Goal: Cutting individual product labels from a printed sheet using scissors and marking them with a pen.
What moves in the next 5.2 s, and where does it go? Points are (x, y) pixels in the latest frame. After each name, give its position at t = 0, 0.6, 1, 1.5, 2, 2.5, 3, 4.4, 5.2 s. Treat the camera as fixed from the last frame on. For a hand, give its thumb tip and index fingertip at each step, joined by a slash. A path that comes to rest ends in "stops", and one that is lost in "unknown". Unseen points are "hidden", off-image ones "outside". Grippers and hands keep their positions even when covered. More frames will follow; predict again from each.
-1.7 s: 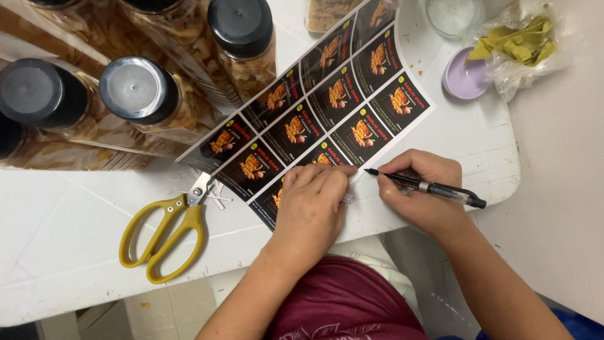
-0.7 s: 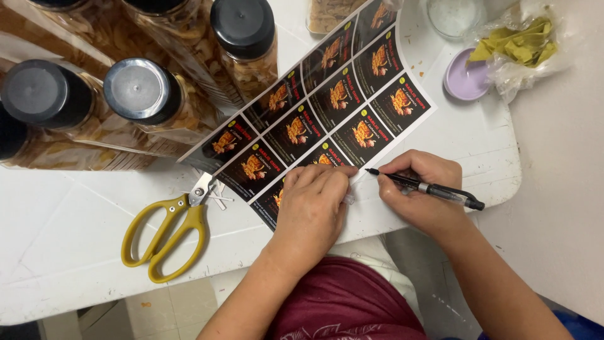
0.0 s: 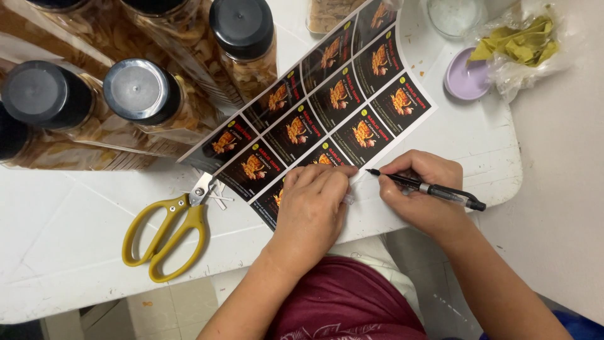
black marker pen: (426, 189) (426, 186) (426, 187) (427, 188) (426, 187) (428, 187) (436, 178) stops
right hand: (377, 174)/(384, 172) (379, 175)/(385, 172) (378, 171)/(385, 171) (378, 171)/(386, 170) (377, 170)/(385, 169) (380, 171)/(388, 170) (388, 168)/(389, 165) stops

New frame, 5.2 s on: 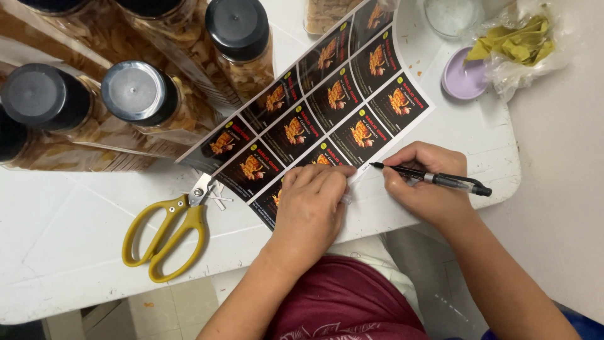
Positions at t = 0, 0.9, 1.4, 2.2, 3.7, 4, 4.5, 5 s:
black marker pen: (430, 178) (441, 171) (438, 173) (438, 173) (441, 170) (439, 171) (441, 170) (445, 168)
right hand: (385, 169)/(388, 166) (394, 164)/(398, 158) (391, 163)/(395, 158) (391, 163)/(397, 159) (397, 163)/(399, 159) (394, 160)/(397, 157) (394, 157)/(399, 155) (398, 159)/(402, 155)

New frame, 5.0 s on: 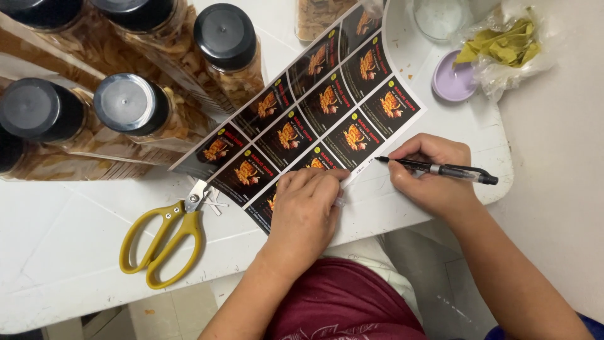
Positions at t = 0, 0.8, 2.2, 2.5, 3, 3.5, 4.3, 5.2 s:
black marker pen: (436, 169) (436, 170) (437, 167) (438, 168) (442, 162) stops

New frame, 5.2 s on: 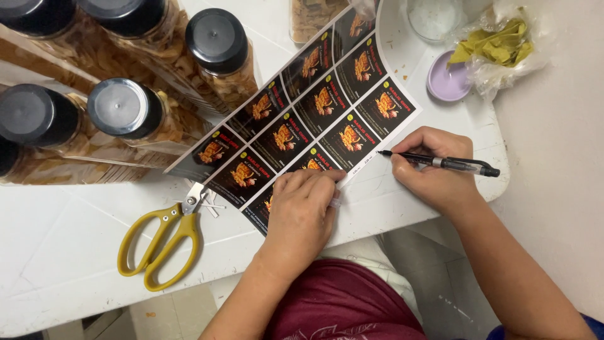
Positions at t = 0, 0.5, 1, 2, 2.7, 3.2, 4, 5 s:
black marker pen: (438, 162) (438, 161) (447, 154) (441, 157) (442, 157) (444, 156) (448, 153) (448, 152)
right hand: (393, 155)/(397, 153) (392, 152)/(397, 149) (397, 150)/(401, 146) (394, 151)/(400, 147) (396, 149)/(401, 145) (398, 150)/(403, 146) (401, 145)/(406, 141) (402, 147)/(407, 142)

